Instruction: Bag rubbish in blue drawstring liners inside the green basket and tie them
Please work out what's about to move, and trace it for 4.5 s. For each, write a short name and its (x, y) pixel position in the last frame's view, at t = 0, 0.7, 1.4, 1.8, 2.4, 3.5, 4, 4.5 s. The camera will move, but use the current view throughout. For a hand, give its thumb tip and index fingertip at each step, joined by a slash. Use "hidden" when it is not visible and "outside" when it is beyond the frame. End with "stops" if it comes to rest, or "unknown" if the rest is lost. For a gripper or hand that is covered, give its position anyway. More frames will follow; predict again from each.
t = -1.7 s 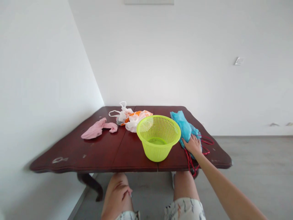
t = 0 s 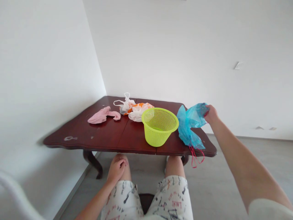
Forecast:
blue drawstring bin liner: (196, 116) (193, 132) (181, 187) (167, 191) (154, 192) (154, 197) (167, 190) (174, 96)
left hand: (124, 163)/(126, 167) (127, 164)/(128, 167) (165, 161)/(160, 164) (149, 160)/(151, 162) (142, 161)/(141, 160) (159, 172)/(156, 172) (151, 158)/(145, 165) outside/(139, 37)

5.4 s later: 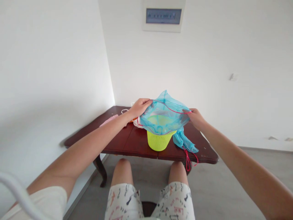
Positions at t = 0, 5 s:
blue drawstring bin liner: (164, 115) (166, 127)
left hand: (154, 101)/(152, 108) (157, 116)/(158, 115)
right hand: (178, 109)/(183, 116) (162, 126)/(162, 127)

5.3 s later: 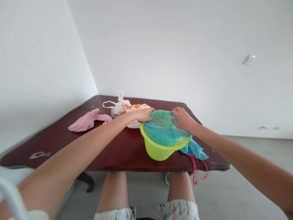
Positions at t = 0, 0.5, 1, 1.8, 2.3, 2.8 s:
left hand: (154, 119)/(156, 112) (143, 133)/(146, 126) (141, 136)/(142, 137) (161, 158)/(167, 141) (159, 156)/(152, 148) (162, 154)/(151, 145)
right hand: (173, 119)/(170, 116) (188, 139)/(182, 132) (184, 152)/(182, 152) (175, 145)/(170, 147) unknown

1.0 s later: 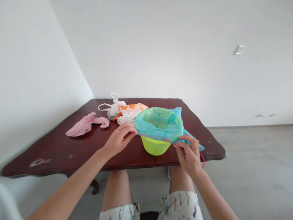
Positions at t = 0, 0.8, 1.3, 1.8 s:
left hand: (135, 134)/(137, 135) (156, 153)/(160, 137) (154, 151)/(148, 145) (157, 149)/(147, 142)
right hand: (178, 146)/(176, 145) (167, 140)/(164, 141) unknown

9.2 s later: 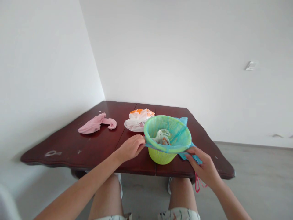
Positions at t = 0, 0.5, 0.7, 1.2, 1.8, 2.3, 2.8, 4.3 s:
blue drawstring bin liner: (168, 134) (168, 138) (169, 140) (170, 142) (171, 140) (168, 138) (168, 128) (166, 156)
left hand: (144, 144)/(144, 146) (152, 157)/(149, 147) (151, 154)/(153, 149) (159, 148)/(155, 150) (153, 145)/(148, 142) (139, 126)/(140, 126) (142, 115)/(142, 115) (135, 171)/(131, 175)
right hand: (186, 154)/(184, 156) (188, 158)/(188, 163) (190, 163)/(188, 165) (187, 160)/(187, 164) (197, 153)/(196, 153) (190, 137)/(190, 134) (192, 121)/(189, 117) (189, 154)/(187, 143)

